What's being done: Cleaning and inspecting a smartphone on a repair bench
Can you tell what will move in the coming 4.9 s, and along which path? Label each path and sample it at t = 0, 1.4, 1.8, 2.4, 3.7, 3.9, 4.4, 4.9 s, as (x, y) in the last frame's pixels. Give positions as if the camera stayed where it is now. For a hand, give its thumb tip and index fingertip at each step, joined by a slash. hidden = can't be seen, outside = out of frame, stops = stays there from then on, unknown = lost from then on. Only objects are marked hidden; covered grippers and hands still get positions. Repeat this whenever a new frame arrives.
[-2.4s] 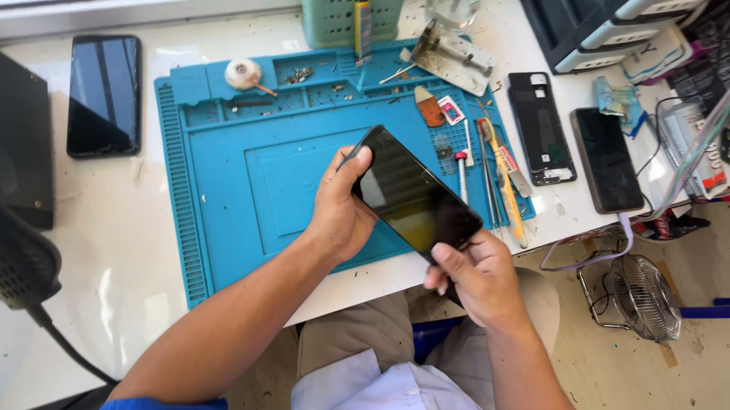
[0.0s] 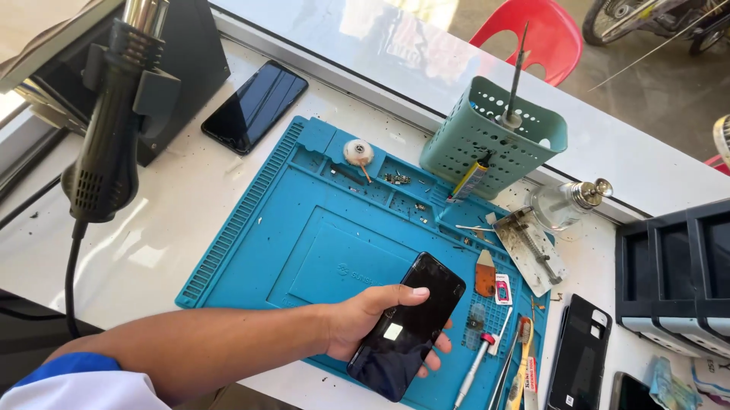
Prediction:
white tissue: hidden hidden hidden outside (611, 259) (620, 236) (615, 179) (598, 185)
left hand: (425, 290)/(448, 330) (425, 298)/(449, 331) (428, 301)/(448, 332) (431, 305)/(449, 332) (425, 300)/(441, 328) (422, 297)/(441, 331) stops

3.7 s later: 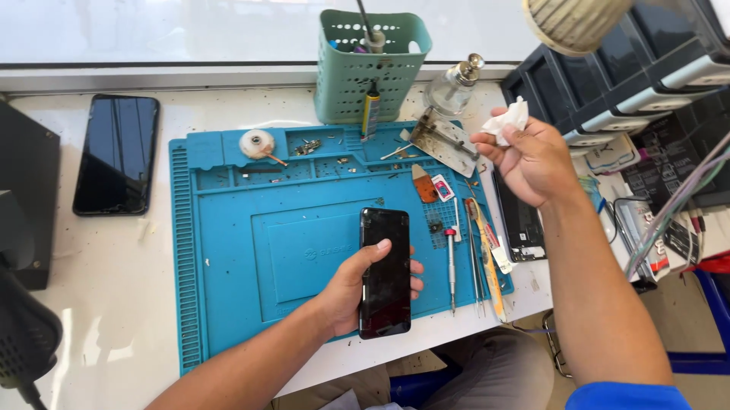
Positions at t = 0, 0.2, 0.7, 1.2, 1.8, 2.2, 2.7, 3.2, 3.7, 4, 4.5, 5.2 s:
black smartphone: (384, 273) (383, 274) (381, 273) (381, 272) (375, 263) (371, 260) (370, 256) (375, 260) (380, 274) (383, 276) (377, 274) (373, 259)
white tissue: (508, 121) (506, 97) (482, 47) (471, 59) (473, 58) (485, 50) (368, 232) (365, 274) (371, 254) (368, 258) (366, 262) (352, 296)
left hand: (389, 242)/(413, 253) (386, 241)/(415, 255) (384, 240)/(412, 253) (382, 240)/(412, 254) (341, 220)/(411, 239) (338, 219)/(407, 235) (335, 221)/(398, 232) (346, 224)/(406, 242) (361, 234)/(402, 256) (370, 241)/(402, 260) (368, 235)/(398, 260) (353, 222)/(399, 240)
right hand: (503, 135)/(492, 114) (493, 93)/(508, 88) (488, 48)/(486, 47) (476, 73)/(466, 60) (479, 70)/(468, 57) (486, 66)/(482, 49) (371, 251)/(366, 250) (369, 286)/(366, 287) (381, 272)/(371, 267) (378, 278)/(365, 269) (371, 289)/(363, 285) (362, 306)/(352, 305)

